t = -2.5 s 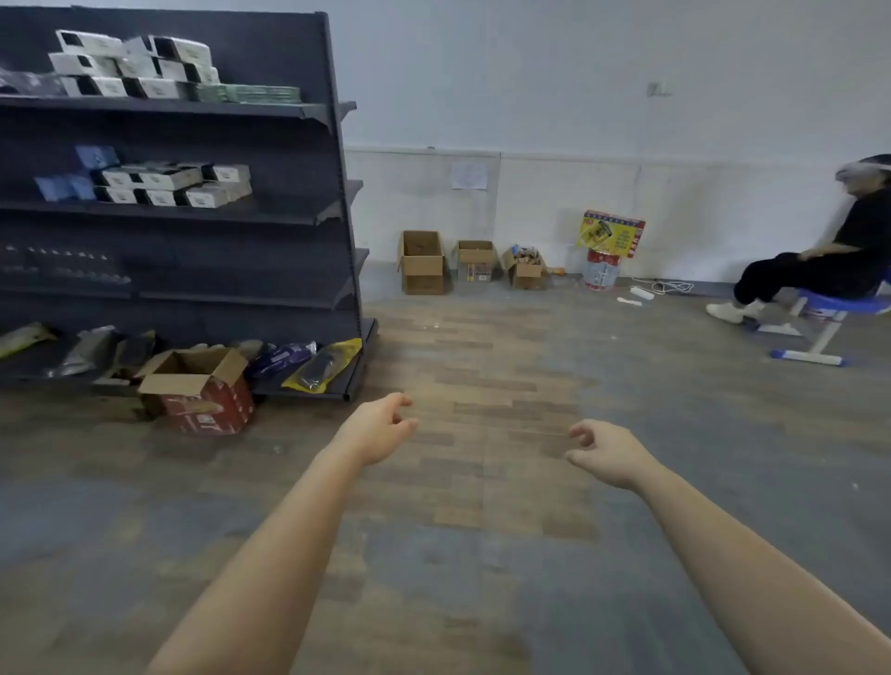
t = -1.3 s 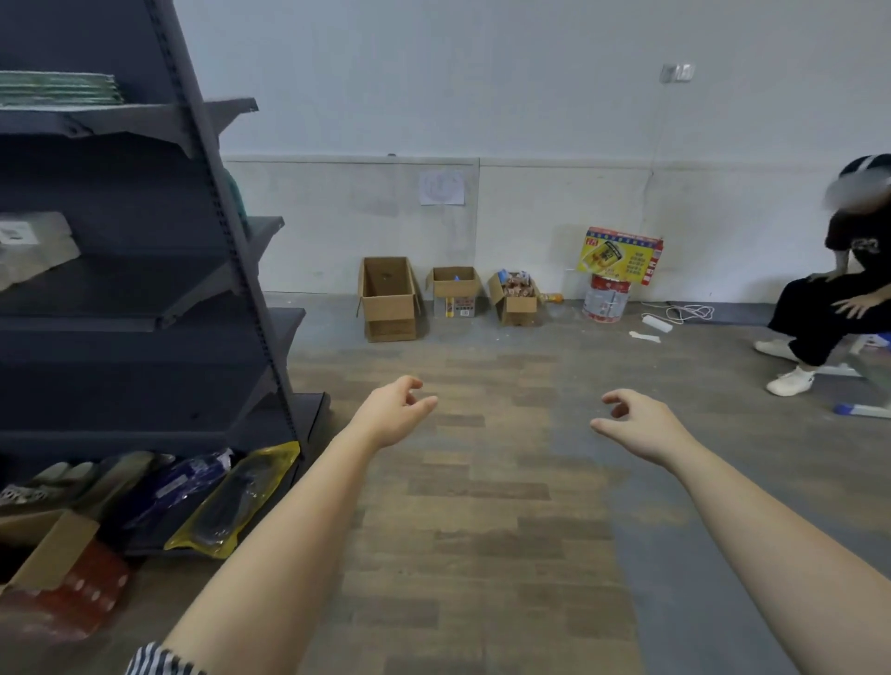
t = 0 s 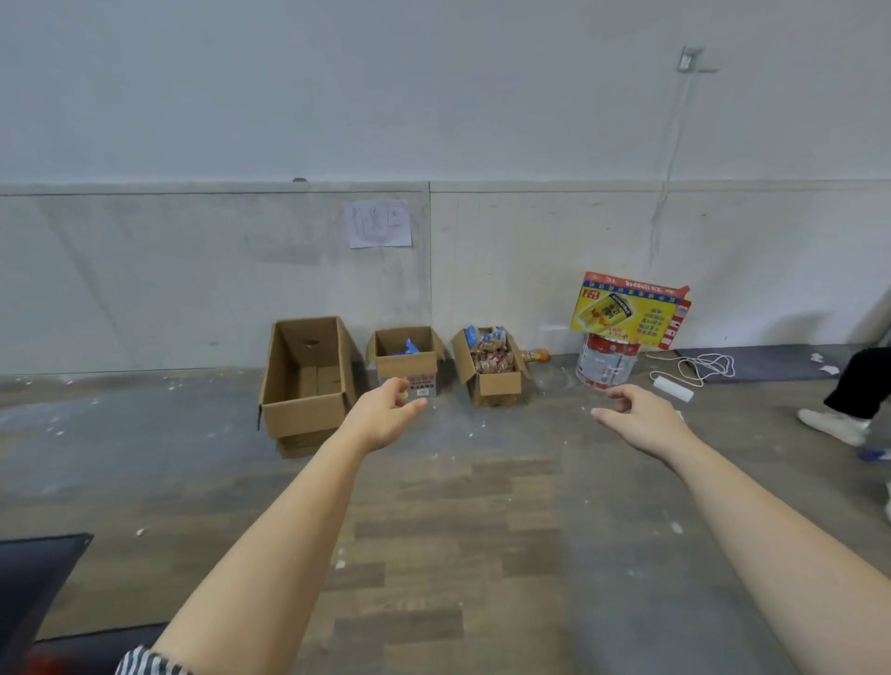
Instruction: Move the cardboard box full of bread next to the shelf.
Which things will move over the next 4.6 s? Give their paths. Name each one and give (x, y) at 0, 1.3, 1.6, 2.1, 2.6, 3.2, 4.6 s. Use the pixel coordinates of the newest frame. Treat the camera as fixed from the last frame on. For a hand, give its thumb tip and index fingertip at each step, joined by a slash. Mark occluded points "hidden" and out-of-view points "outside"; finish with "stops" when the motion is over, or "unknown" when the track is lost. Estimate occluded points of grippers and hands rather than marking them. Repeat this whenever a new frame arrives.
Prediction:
cardboard box of packaged bread: (491, 366) (491, 366) (491, 366) (491, 366) (491, 366) (491, 366) (498, 341)
left hand: (424, 398)/(407, 385) (496, 248)/(487, 249) (508, 238)/(497, 241) (499, 233)/(488, 235) (486, 278)/(477, 279) (477, 342)/(471, 340) (475, 331)/(476, 334)
right hand: (591, 411)/(605, 396) (562, 254)/(569, 254) (565, 238)/(569, 238) (544, 233)/(547, 234) (526, 281)/(530, 281) (515, 340)/(518, 339) (520, 327)/(520, 331)

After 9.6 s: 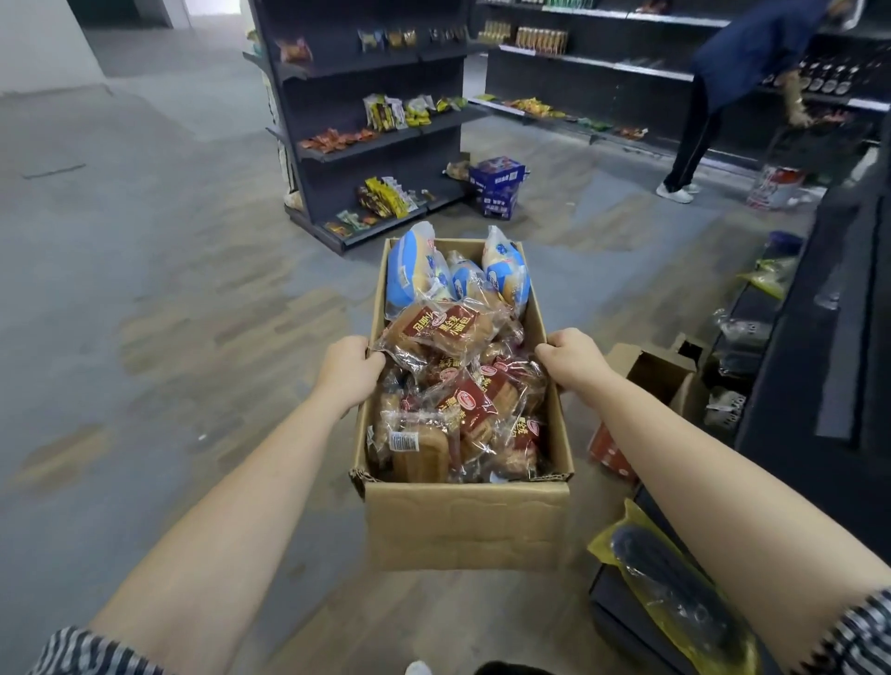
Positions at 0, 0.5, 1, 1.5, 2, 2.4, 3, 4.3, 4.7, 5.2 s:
cardboard box of packaged bread: (459, 391) (464, 269) (489, 197) (501, 159) (509, 135) (516, 116) (511, 99) (521, 86) (512, 101) (508, 121)
left hand: (371, 356)/(368, 372) (404, 242)/(400, 249) (441, 179)/(439, 183) (463, 141)/(460, 142) (477, 119)/(476, 123) (487, 105)/(487, 108) (486, 91)/(485, 92) (503, 81)/(503, 83) (498, 96)/(499, 96) (494, 118)/(496, 117)
right hand: (544, 352)/(539, 368) (524, 245)/(521, 258) (539, 179)/(536, 189) (541, 148)/(541, 159) (543, 125)/(544, 134) (548, 107)/(547, 108) (538, 94)/(537, 92) (543, 82)/(542, 80) (533, 98)/(530, 97) (527, 118)/(525, 116)

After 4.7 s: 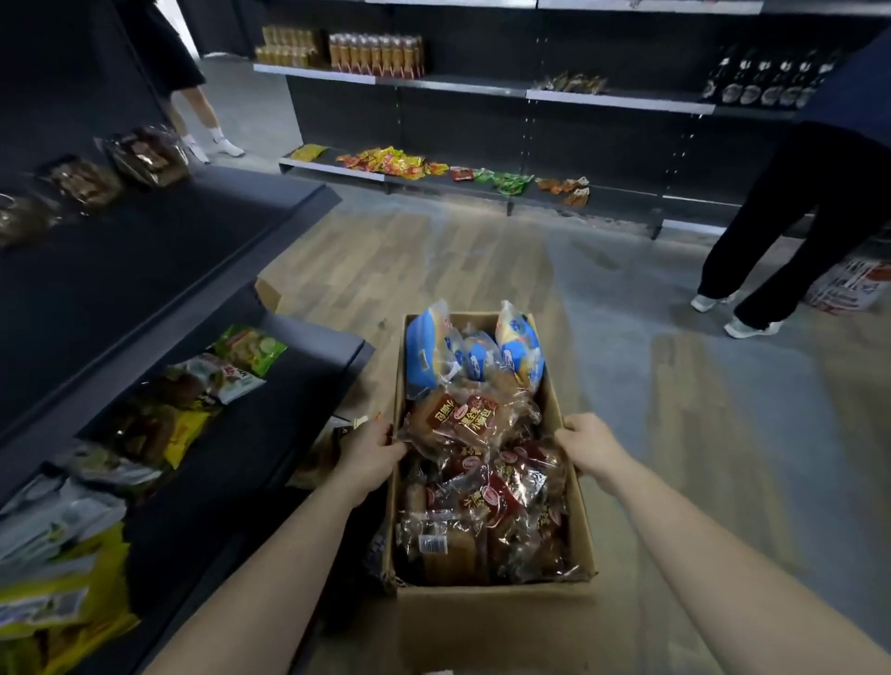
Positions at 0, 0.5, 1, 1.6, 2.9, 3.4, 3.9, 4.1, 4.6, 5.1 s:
cardboard box of packaged bread: (486, 476) (465, 481) (460, 494) (457, 487) (451, 493) (445, 476) stops
left hand: (406, 449)/(410, 443) (401, 461)/(409, 457) (403, 477)/(409, 472) (402, 469)/(409, 471) (402, 481)/(400, 465) (396, 487)/(380, 456) (395, 467)/(381, 438) (399, 463)/(388, 437) (366, 443)/(372, 456) (376, 459)/(386, 473)
right hand: (568, 439)/(564, 450) (535, 457)/(531, 466) (520, 469)/(516, 478) (515, 469)/(510, 477) (504, 474)/(506, 477) (505, 469)/(517, 459) (497, 443)/(505, 437) (497, 440)/(506, 433) (466, 454)/(470, 445) (460, 459)/(465, 452)

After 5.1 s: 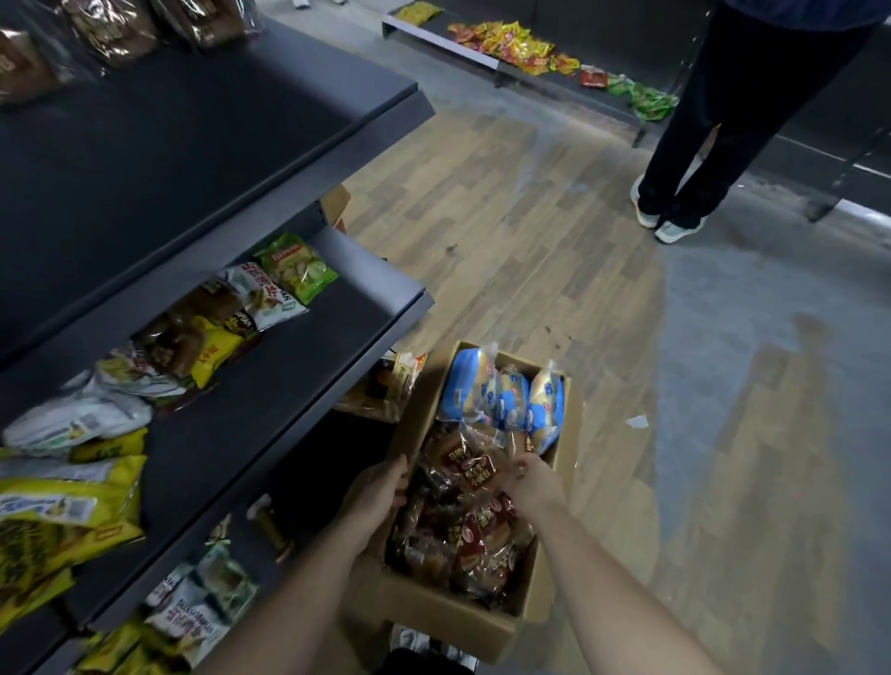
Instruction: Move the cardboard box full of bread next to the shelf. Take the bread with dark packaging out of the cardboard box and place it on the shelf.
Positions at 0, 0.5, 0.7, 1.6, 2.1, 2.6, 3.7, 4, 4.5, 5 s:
bread in dark brown wrapper: (469, 463) (482, 460) (491, 451) (505, 407) (249, 267) outside outside outside stops
left hand: (401, 456)/(409, 467) (411, 454)/(416, 464) (448, 442)/(449, 449) (493, 421)/(475, 392) (233, 302)/(201, 278) outside outside outside (247, 183)/(214, 171) (416, 387)/(394, 369)
right hand: (497, 476)/(505, 466) (512, 474)/(513, 473) (520, 464)/(524, 466) (537, 420)/(539, 399) (321, 271)/(313, 252) (26, 197)/(10, 185) (68, 75)/(55, 61) (95, 99)/(102, 84) (319, 182)/(323, 170) (524, 367)/(531, 362)

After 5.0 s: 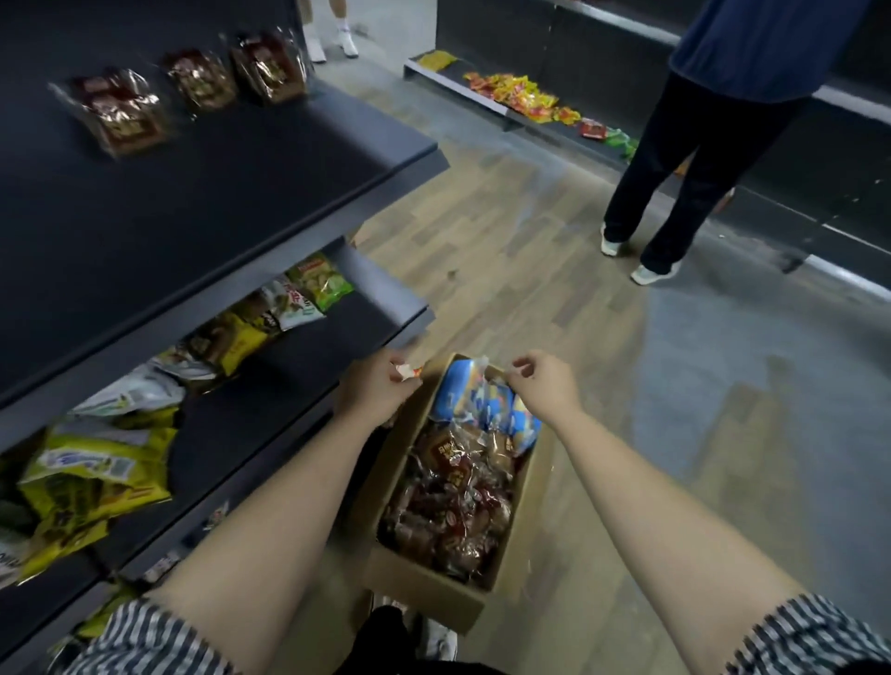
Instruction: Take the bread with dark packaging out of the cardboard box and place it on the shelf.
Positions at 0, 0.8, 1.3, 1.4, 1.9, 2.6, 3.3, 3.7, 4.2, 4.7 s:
bread in dark brown wrapper: (443, 450) (443, 450) (443, 450) (455, 456) (462, 440) (498, 407) (369, 257) (225, 205) (160, 164) (124, 132)
left hand: (420, 381)/(402, 366) (434, 446)/(426, 432) (449, 452)/(439, 438) (450, 454)/(437, 439) (464, 445)/(451, 440) (477, 409)/(467, 398) (353, 291)/(333, 269) (199, 233)/(174, 217) (147, 193)/(103, 165) (118, 169)/(73, 137)
right hand: (508, 372)/(514, 369) (504, 472)/(511, 471) (511, 494)/(518, 493) (517, 497)/(522, 493) (505, 470)/(509, 471) (522, 427)/(525, 416) (404, 278)/(411, 249) (269, 213)/(278, 187) (213, 174)/(212, 142) (181, 150)/(178, 115)

